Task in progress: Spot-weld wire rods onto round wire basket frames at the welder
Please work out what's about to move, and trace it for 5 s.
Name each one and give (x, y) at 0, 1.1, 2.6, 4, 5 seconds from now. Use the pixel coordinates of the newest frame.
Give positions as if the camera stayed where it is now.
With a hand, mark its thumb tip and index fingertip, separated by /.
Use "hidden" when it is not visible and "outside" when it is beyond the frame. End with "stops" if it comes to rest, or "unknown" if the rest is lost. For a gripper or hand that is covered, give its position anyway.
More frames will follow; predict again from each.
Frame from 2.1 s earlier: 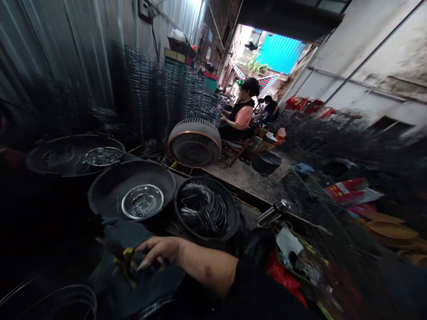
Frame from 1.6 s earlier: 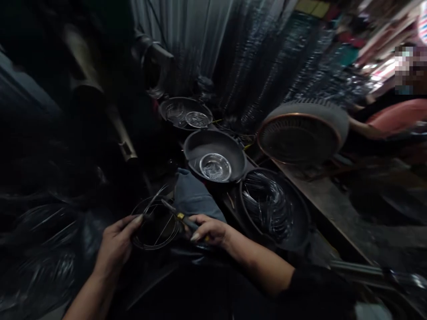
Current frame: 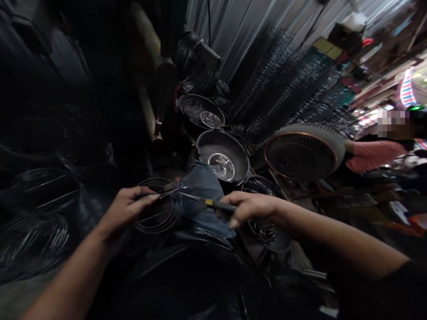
round wire basket frame: (157, 205) (174, 203) (184, 196) (170, 191) (166, 191)
left hand: (159, 196)/(158, 198) (173, 193)/(172, 194) (171, 186)/(164, 178) (145, 159)/(151, 144) (145, 151)/(147, 152)
right hand: (229, 230)/(226, 220) (238, 210)/(226, 206) (228, 189)/(230, 189) (186, 150)/(179, 148) (182, 145)/(173, 144)

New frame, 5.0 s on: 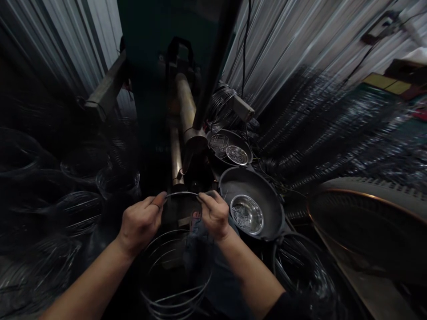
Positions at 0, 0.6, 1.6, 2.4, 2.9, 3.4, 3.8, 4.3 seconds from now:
round wire basket frame: (177, 262) (182, 271) (190, 267) (193, 247) (191, 246) (188, 247) (179, 254) (181, 251)
left hand: (165, 204)/(166, 202) (171, 180)/(173, 181) (173, 180)/(172, 183) (173, 180)/(171, 182) (173, 180)/(171, 180) stops
right hand: (204, 198)/(194, 195) (202, 179)/(198, 178) (204, 177)/(199, 175) (205, 177)/(201, 175) (204, 177)/(200, 174) (201, 176)/(199, 175) (198, 177)/(197, 174) (196, 175)/(199, 178)

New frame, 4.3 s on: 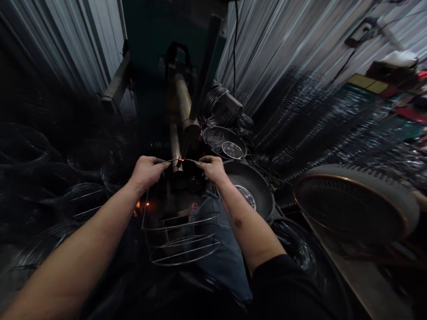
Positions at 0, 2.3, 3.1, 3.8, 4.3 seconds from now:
round wire basket frame: (181, 222) (167, 212) (157, 205) (160, 190) (160, 178)
short wire rod: hidden hidden (202, 198) (187, 179) (183, 162)
left hand: (172, 163)/(168, 165) (157, 210)/(150, 208) (144, 210)/(139, 209) (149, 194)/(141, 186) (148, 177)/(143, 174)
right hand: (193, 161)/(195, 164) (240, 197)/(241, 197) (202, 199)/(202, 202) (186, 180)/(187, 183) (183, 164)/(186, 168)

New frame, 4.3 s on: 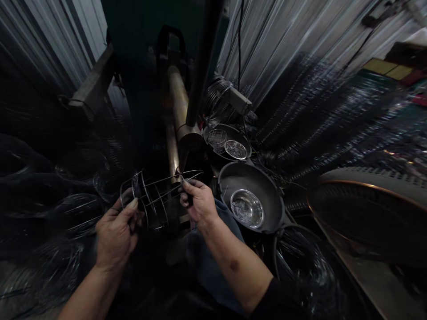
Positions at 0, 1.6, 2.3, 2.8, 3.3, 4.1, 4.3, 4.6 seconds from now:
round wire basket frame: (153, 199) (146, 262) (160, 240) (168, 227) (150, 229) (150, 216) (147, 212) (161, 211)
short wire rod: hidden hidden hidden hidden (243, 225) (185, 198) stops
left hand: (139, 200)/(133, 193) outside/(137, 301) unknown
right hand: (182, 181)/(186, 184) (174, 221)/(171, 228) (243, 204)/(246, 203) (253, 208)/(253, 205) (241, 226)/(240, 226) (186, 202)/(188, 202) stops

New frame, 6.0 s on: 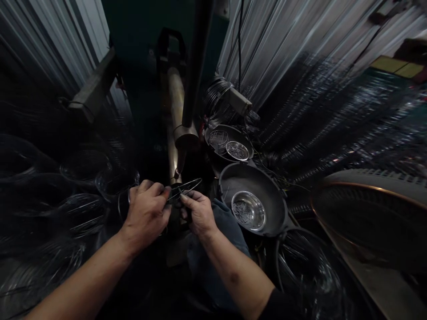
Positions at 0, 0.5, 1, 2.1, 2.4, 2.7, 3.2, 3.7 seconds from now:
round wire basket frame: (159, 204) (156, 197) (154, 203) outside outside hidden hidden hidden
round wire basket frame: hidden hidden hidden hidden (30, 307) (30, 307) (30, 307) (14, 276)
short wire rod: (180, 191) (179, 177) (179, 178) hidden hidden hidden hidden hidden
left hand: (168, 201)/(170, 191) (170, 186)/(170, 186) (168, 184)/(171, 182) outside outside unknown
right hand: (180, 195)/(182, 197) (180, 181)/(183, 184) (179, 184)/(180, 185) (167, 279)/(165, 266) (182, 268)/(183, 268) unknown

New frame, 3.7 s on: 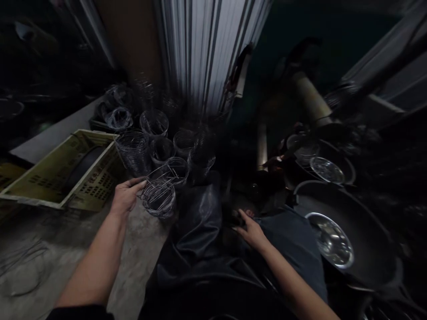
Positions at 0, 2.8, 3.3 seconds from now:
right hand: (237, 228)/(236, 210) outside unknown

